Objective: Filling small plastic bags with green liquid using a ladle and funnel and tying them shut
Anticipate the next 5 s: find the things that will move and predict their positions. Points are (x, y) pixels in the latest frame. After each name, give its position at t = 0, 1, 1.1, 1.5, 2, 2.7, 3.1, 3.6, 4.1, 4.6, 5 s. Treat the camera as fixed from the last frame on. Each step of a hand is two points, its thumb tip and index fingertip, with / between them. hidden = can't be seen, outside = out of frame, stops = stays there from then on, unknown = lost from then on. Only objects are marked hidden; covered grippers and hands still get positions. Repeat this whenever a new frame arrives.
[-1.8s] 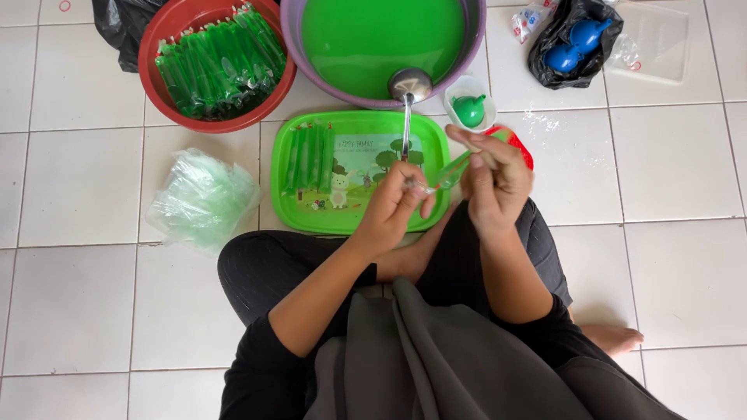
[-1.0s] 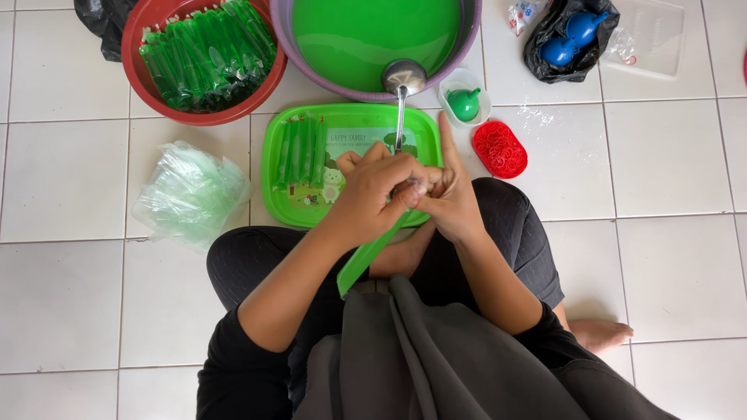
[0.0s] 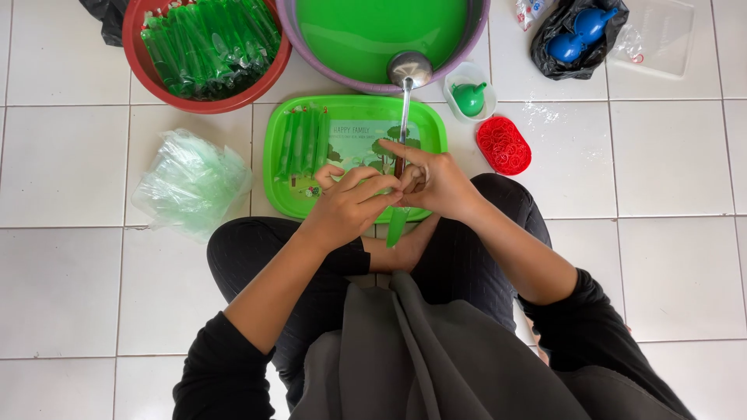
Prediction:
plastic tube bag of green liquid: (397, 223) (394, 205) (393, 203) (378, 182) (387, 184) (403, 203) (410, 243) (415, 190) (411, 184) (409, 184) (377, 177)
small red rubber band: (403, 190) hidden hidden hidden (396, 142) (405, 165) (411, 199) (412, 154) (412, 161) (411, 168) (400, 177)
left hand: (390, 191)/(392, 196) (380, 201)/(376, 198) (375, 207)/(367, 205) (348, 161)/(376, 149) (397, 148)/(391, 128) (414, 198)/(419, 146) (420, 227)/(426, 197) (410, 156)/(405, 138) (417, 158)/(412, 155) (410, 170)/(404, 157) (391, 173)/(376, 164)
right hand: (393, 203)/(380, 145) (398, 193)/(397, 190) (396, 192)/(392, 191) (393, 167)/(391, 170) (399, 164)/(395, 164) (404, 182)/(413, 163) (407, 206)/(410, 196) (412, 178)/(439, 183) (418, 146)/(409, 125) (409, 168)/(414, 138) (395, 181)/(393, 139)

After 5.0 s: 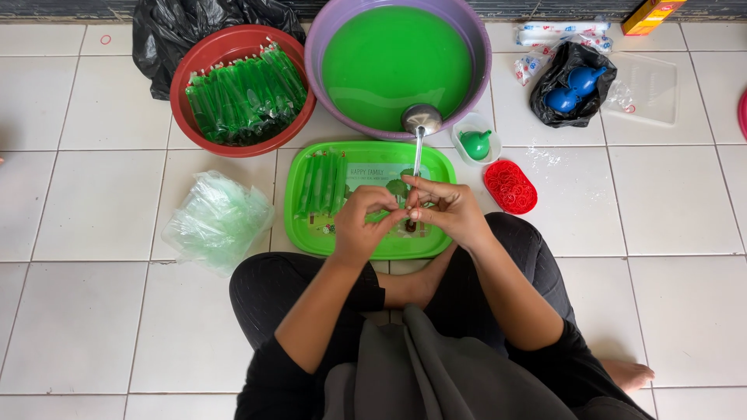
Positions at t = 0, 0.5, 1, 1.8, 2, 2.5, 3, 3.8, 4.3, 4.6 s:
plastic tube bag of green liquid: (391, 212) (408, 227) (403, 213) (363, 239) (377, 214) (390, 228) (400, 205) (389, 234) (411, 230) (406, 212)
small red rubber band: (412, 212) (413, 201) (409, 189) (384, 216) (384, 211) (385, 198) (385, 186) (400, 210) (433, 197) (417, 199)
left hand: (404, 209)/(391, 200) (408, 203)/(408, 200) (392, 200)/(405, 185) (352, 190)/(376, 210) (370, 207)/(382, 185) (387, 196)/(391, 177) (395, 196)/(384, 161) (395, 211)/(388, 193) (406, 215)/(419, 211) (427, 221)/(406, 195)
right hand: (407, 216)/(405, 179) (408, 203)/(409, 165) (406, 206)/(406, 165) (379, 221)/(388, 217) (385, 215)/(393, 218) (388, 205)/(392, 211) (396, 207)/(413, 174) (403, 241)/(437, 237) (428, 199)/(418, 184) (425, 200)/(409, 185)

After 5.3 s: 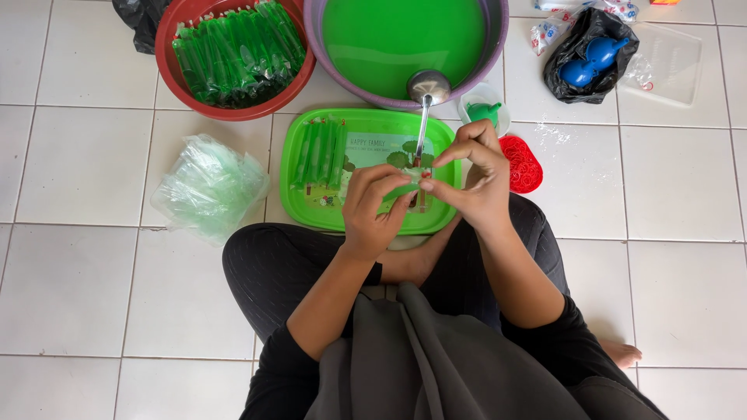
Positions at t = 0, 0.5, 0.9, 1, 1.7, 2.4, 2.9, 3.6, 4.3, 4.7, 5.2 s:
plastic tube bag of green liquid: (405, 184) (362, 198) (369, 172) (357, 152) (350, 147) stops
clear narrow plastic bag: hidden hidden hidden hidden hidden hidden (197, 208) (130, 181) (368, 166) (402, 172) (410, 183)
small red rubber band: (425, 175) (347, 159) (357, 129) (360, 121) stops
left hand: (412, 186)/(409, 177) (355, 175)/(343, 160) (315, 191)/(306, 176) (297, 186)/(292, 173) (256, 210)/(236, 194) (222, 215)/(199, 206) (197, 206)/(194, 210) (145, 170)/(125, 168) (369, 215)/(366, 211) (403, 165)/(397, 166) (412, 190)/(401, 190)
right hand: (419, 179)/(437, 160) (369, 229)/(373, 194) (364, 198)/(376, 170) (359, 186)/(364, 156) (365, 214)/(356, 202) (367, 215)/(359, 205) (371, 210)/(363, 200) (370, 208)/(363, 200) (369, 149)/(358, 149) (407, 195)/(405, 181) (494, 120)/(491, 115)

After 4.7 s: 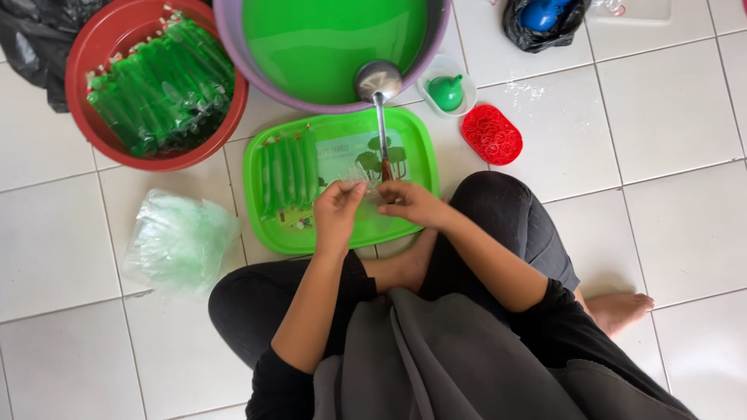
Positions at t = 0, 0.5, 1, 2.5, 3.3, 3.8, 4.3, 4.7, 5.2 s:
clear narrow plastic bag: (366, 189) (378, 197) (398, 198) (342, 219) hidden hidden hidden hidden hidden
green plastic funnel: (446, 92) (443, 94) (414, 138) (383, 177) (356, 197) (287, 155) (282, 152) (292, 142) (307, 151)
metal ladle with wooden handle: (381, 123) (381, 123) (381, 123) (381, 123) (381, 123) (384, 125) (409, 103) (394, 91) (335, 49)
left hand: (364, 185)/(358, 187) (382, 204)/(371, 207) (407, 200)/(398, 202) (345, 212)/(334, 221) (354, 205)/(346, 198) (309, 177)/(300, 171) (301, 171)/(289, 162) (306, 157)/(295, 150) (321, 168)/(313, 163)
right hand: (379, 209)/(373, 193) (457, 92)/(453, 87) (430, 157)/(433, 139) (396, 208)/(409, 190) (367, 236)/(372, 199) (373, 189)/(383, 168) (441, 140)/(432, 118) (424, 105)/(413, 96) (368, 62)/(357, 58)

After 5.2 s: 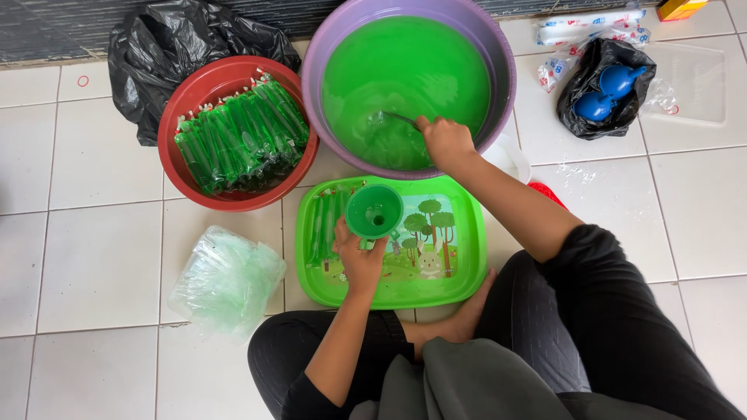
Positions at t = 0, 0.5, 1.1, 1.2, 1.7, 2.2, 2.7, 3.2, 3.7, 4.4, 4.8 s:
green plastic funnel: (375, 212) (386, 217) (391, 217) (393, 218) (388, 215) (382, 211) (379, 216) (388, 216) (389, 217) (382, 215) (385, 210)
metal ladle with wooden handle: (404, 119) (411, 73) (449, 151) (445, 157) (421, 133) (420, 85) (433, 58) (469, 91) (419, 135) (445, 68) (478, 112)
left hand: (385, 230)/(378, 225) (393, 235)/(386, 228) (401, 237)/(394, 231) (402, 238)/(396, 233) (397, 235)/(392, 230) (391, 233)/(387, 227) (389, 237)/(385, 230) (395, 232)/(391, 227) (394, 233)/(392, 228) (388, 237)/(384, 228) (392, 225)/(389, 220)
right hand: (436, 135)/(426, 130) (436, 88)/(433, 86) (461, 153)/(471, 152) (458, 156)/(461, 160) (454, 149)/(453, 143) (462, 130)/(453, 102) (458, 76)/(450, 65) (497, 112)/(493, 113) (456, 157)/(436, 144) (471, 105)/(459, 82) (497, 126)/(496, 123)

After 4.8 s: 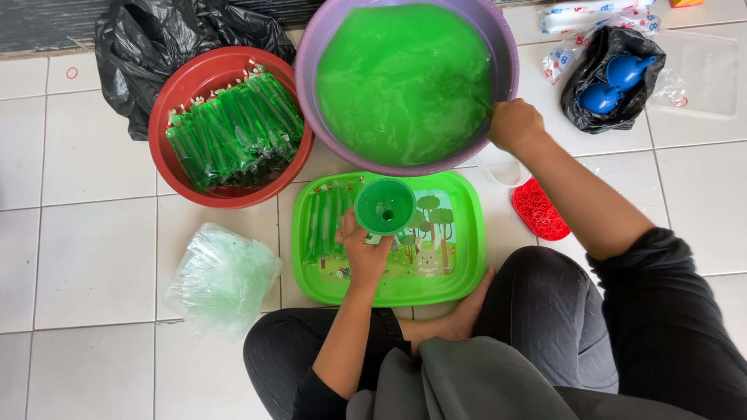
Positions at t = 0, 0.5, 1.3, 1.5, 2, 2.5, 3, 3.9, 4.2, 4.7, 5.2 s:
clear narrow plastic bag: hidden hidden (401, 166) (406, 155) (406, 168) (405, 169) (404, 169) (389, 177) (382, 179) (386, 182) (380, 178)
green plastic funnel: (384, 207) (381, 205) (405, 128) (410, 117) (403, 115) (400, 118) (400, 117) (379, 123) (378, 130) (381, 132) (380, 125)
metal ladle with wooden handle: (481, 103) (456, 115) (481, 97) (482, 103) (485, 105) (485, 106) (489, 110) (481, 95) (465, 116) (462, 124) (471, 105)
left hand: (391, 221)/(388, 216) (380, 221)/(382, 212) (401, 158)/(395, 153) (407, 143)/(399, 136) (407, 135)/(396, 132) (405, 133)/(396, 135) (405, 133)/(394, 137) (388, 153)/(385, 156) (384, 160)/(380, 157) (387, 158)/(383, 152) (382, 156)/(377, 150)
right hand: (501, 118)/(500, 115) (505, 117)/(500, 111) (570, 94)/(549, 94) (572, 107)/(548, 102) (583, 133)/(553, 117) (587, 160)/(563, 121) (584, 183)/(561, 134) (540, 126)/(529, 114) (523, 140)/(510, 131) (544, 193)/(534, 154) (512, 157)/(508, 132)

